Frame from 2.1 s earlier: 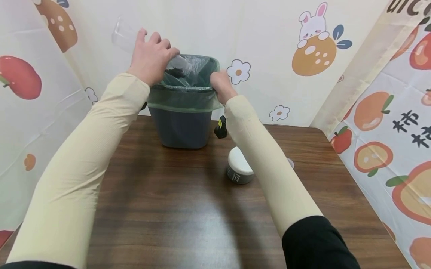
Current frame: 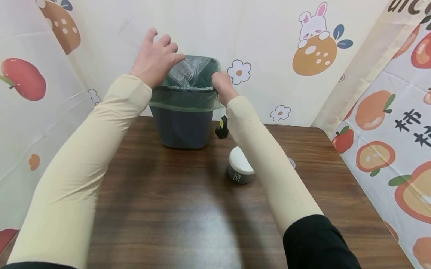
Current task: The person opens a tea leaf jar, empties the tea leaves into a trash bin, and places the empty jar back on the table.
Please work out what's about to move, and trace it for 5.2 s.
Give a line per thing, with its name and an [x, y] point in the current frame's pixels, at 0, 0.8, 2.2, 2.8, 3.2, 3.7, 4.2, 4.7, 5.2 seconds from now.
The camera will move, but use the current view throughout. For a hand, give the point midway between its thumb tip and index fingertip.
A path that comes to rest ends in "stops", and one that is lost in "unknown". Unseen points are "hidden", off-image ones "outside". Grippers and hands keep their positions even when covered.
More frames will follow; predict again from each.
tall clear plastic jar: [156, 51] [154, 59] [198, 131] [202, 144] [201, 147] stops
left hand: [172, 56] [167, 55] [202, 128] [206, 141] [204, 144] [203, 148] [202, 148] [188, 145] [233, 172]
right hand: [218, 73] [232, 67] [218, 119] [201, 134] [199, 138] [198, 141] [197, 142] [212, 135] [232, 142]

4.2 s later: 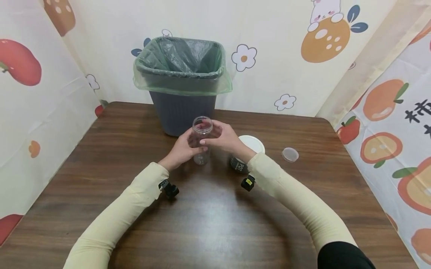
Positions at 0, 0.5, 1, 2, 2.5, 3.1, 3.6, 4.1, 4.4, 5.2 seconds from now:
wide clear tea jar with dark label: [238, 164] [238, 164] [238, 164] [241, 162] [242, 164] [240, 165] [232, 177] [223, 173] [222, 171] [219, 174]
white round screw lid: [251, 147] [251, 147] [251, 147] [243, 149] [244, 151] [247, 157] [246, 172] [238, 168] [235, 168] [233, 173]
left hand: [205, 138] [190, 136] [237, 164] [244, 154] [246, 155] [248, 159] [244, 173] [233, 170] [232, 171] [229, 173]
right hand: [200, 132] [215, 126] [235, 133] [236, 144] [238, 145] [239, 152] [236, 168] [235, 152] [230, 156] [232, 179]

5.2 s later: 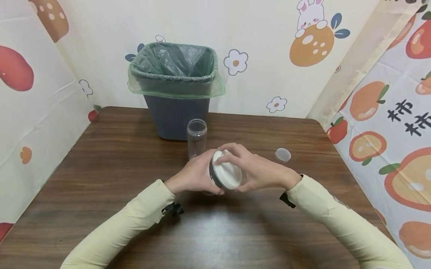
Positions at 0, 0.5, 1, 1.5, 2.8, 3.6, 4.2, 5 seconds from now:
white round screw lid: [228, 170] [226, 170] [225, 171] [225, 172] [242, 152] [258, 137] [256, 144] [255, 146]
right hand: [226, 179] [222, 157] [221, 178] [222, 161] [240, 158] [256, 137] [253, 144] [253, 145]

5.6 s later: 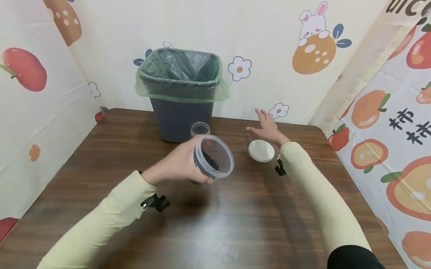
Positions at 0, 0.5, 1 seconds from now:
wide clear tea jar with dark label: [209, 159] [201, 107] [189, 54]
left hand: [213, 160] [206, 105] [192, 43]
right hand: [252, 118] [243, 79] [234, 49]

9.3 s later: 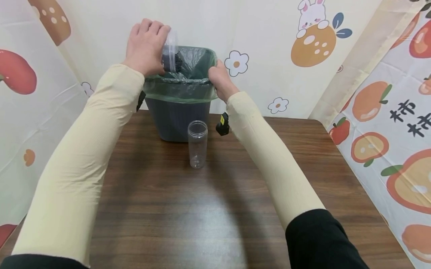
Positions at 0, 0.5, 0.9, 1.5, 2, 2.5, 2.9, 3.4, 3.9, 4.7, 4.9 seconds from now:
wide clear tea jar with dark label: [164, 51] [166, 48] [166, 52] [165, 54] [166, 53] [168, 54] [173, 54] [176, 53] [177, 55] [165, 50] [164, 46]
left hand: [164, 46] [163, 44] [164, 47] [162, 44] [162, 45] [164, 43] [175, 46] [180, 55] [178, 49] [166, 47] [166, 43]

